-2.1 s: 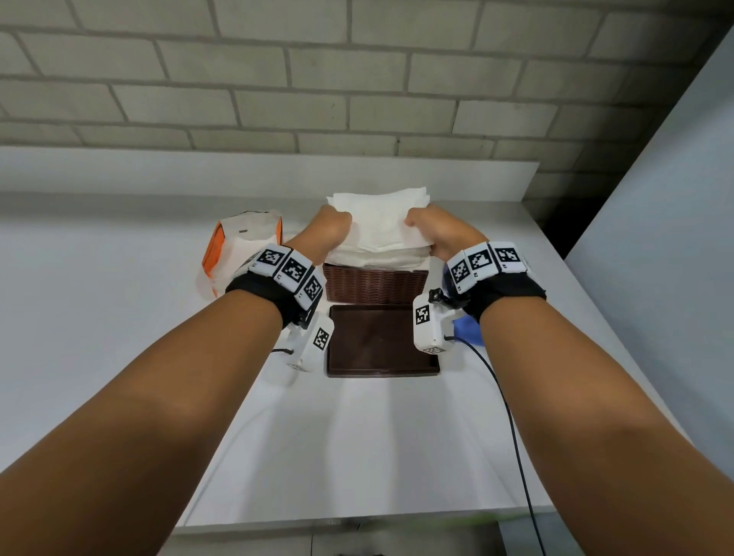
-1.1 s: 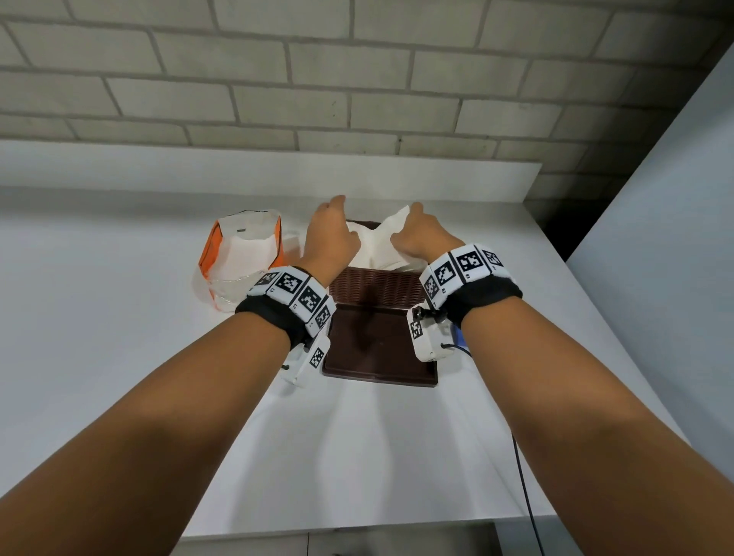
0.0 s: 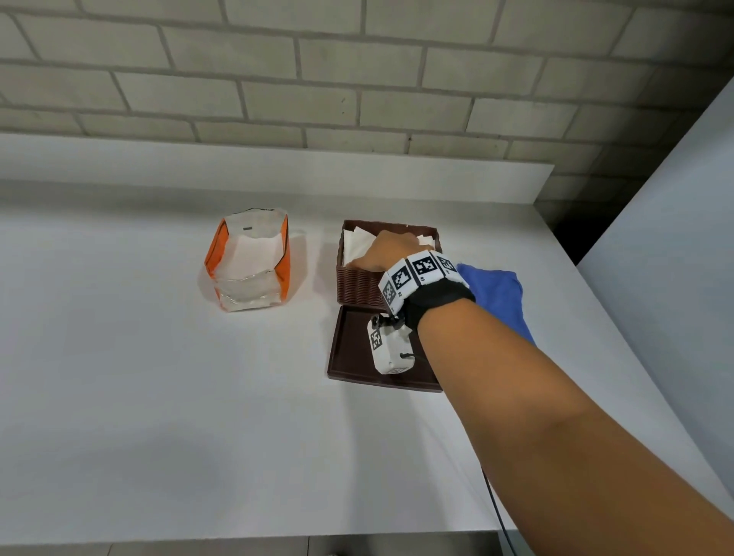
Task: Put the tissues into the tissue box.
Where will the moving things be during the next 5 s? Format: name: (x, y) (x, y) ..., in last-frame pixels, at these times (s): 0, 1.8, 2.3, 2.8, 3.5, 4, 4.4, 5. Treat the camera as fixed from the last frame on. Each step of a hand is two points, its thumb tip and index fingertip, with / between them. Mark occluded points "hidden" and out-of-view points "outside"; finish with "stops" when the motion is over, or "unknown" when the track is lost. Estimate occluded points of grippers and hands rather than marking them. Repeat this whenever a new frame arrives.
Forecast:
orange and clear tissue wrapper: (249, 260) (249, 260) (249, 260) hidden hidden hidden hidden (258, 279)

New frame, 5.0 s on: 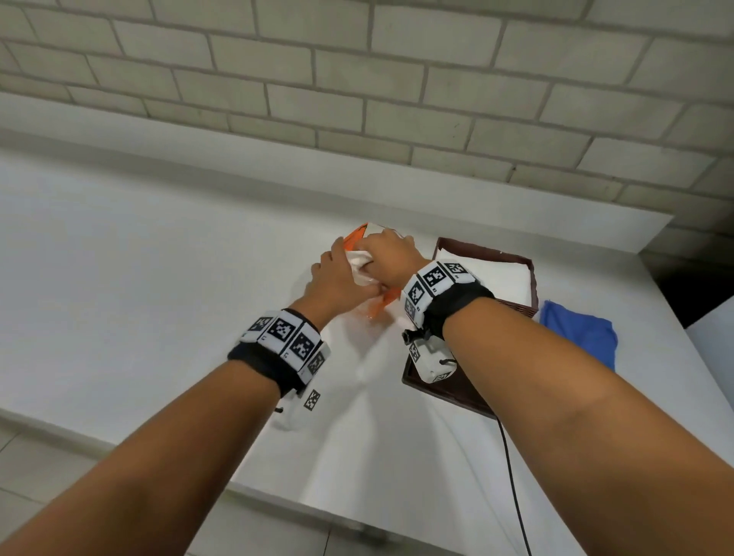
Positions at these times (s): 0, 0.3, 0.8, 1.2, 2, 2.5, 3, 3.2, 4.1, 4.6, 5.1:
stack of white tissues: (361, 264) (354, 244) (392, 199) (435, 208) (466, 249) (462, 247) (472, 234) (482, 224) (472, 226) (495, 253) (488, 269)
orange and clear tissue wrapper: (367, 275) (369, 286) (368, 267) (363, 252) stops
left hand: (387, 286)/(340, 238) (384, 276)/(327, 251) (390, 252)/(320, 230) (418, 210)/(419, 210) (455, 244)/(457, 248) (448, 235)/(451, 251) (454, 246)/(464, 229) (445, 237)/(464, 224) (465, 202)/(468, 214) (482, 226)/(474, 223) (456, 253)/(459, 245)
right hand: (371, 261)/(360, 264) (362, 255)/(355, 242) (413, 197)/(412, 189) (467, 213)/(461, 195) (510, 216)/(505, 208) (494, 222)/(491, 231) (497, 222)/(519, 225) (502, 238)/(492, 233) (499, 222)/(508, 221) (526, 228)/(525, 226) (524, 268)/(518, 244)

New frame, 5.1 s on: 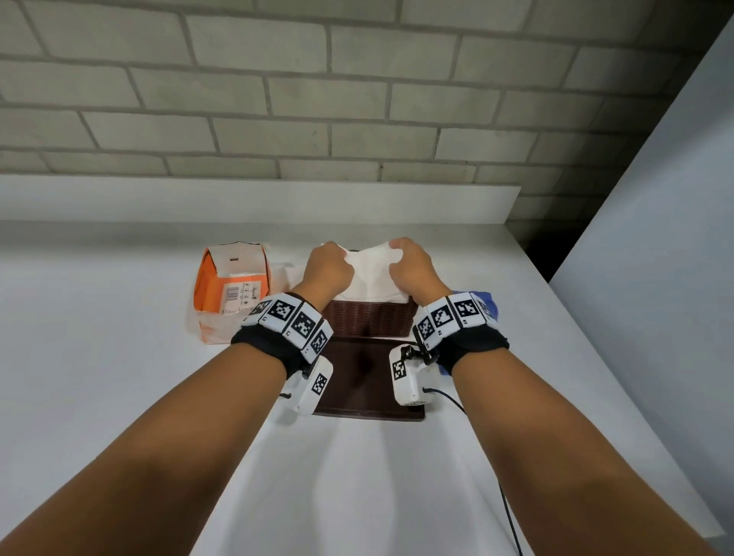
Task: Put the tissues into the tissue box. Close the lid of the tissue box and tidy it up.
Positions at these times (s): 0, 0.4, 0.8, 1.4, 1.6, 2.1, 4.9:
stack of white tissues: (370, 273) (367, 273) (363, 276) (365, 277) (365, 276) (352, 275) (367, 295)
flat dark brown lid: (367, 378) (367, 378) (367, 378) (367, 378) (367, 378) (367, 378) (355, 251)
left hand: (334, 264)/(339, 254) (339, 278)/(341, 258) (343, 280)/(351, 250) (328, 294)/(336, 267) (328, 296)/(331, 273) (332, 284)/(326, 289) (312, 341)/(316, 346)
right hand: (401, 265)/(393, 242) (391, 273)/(388, 266) (367, 293)/(363, 259) (393, 292)/(394, 276) (386, 291)/(399, 261) (364, 278)/(373, 271) (402, 239)/(390, 243)

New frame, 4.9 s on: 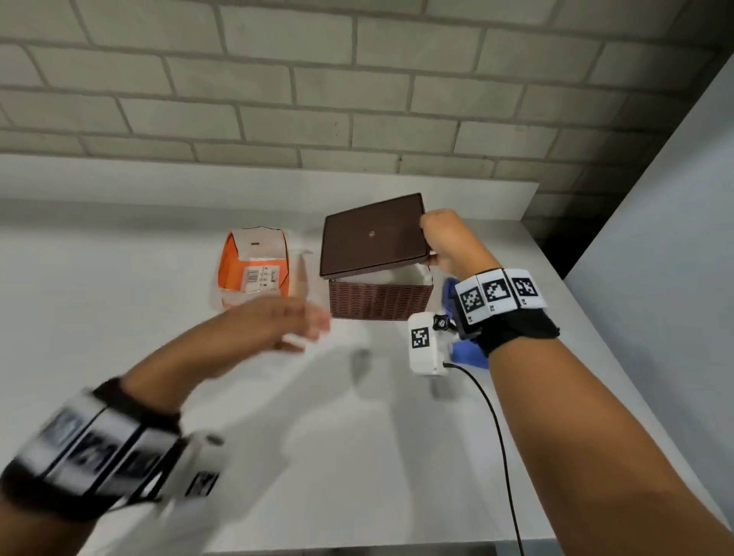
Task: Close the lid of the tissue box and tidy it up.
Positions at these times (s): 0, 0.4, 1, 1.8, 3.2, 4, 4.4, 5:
brown woven tissue box: (380, 284) (380, 284) (380, 284) (380, 284) (380, 284) (381, 281) (387, 257) (385, 272)
flat dark brown lid: (374, 235) (383, 249) (379, 252) (379, 253) (380, 260) (381, 258) (388, 253) (384, 298)
left hand: (331, 316)/(334, 322) (339, 251)/(338, 262) (339, 252)/(334, 265) (358, 222)/(345, 208) (386, 293)/(369, 231) (336, 241)/(349, 262) (326, 194)/(345, 234) (334, 251)/(355, 254)
right hand: (419, 227)/(408, 229) (429, 248)/(427, 247) (424, 246)/(428, 253) (402, 228)/(411, 210) (391, 240)/(394, 232) (427, 233)/(433, 250) (441, 223)/(425, 248) (432, 263)/(419, 253)

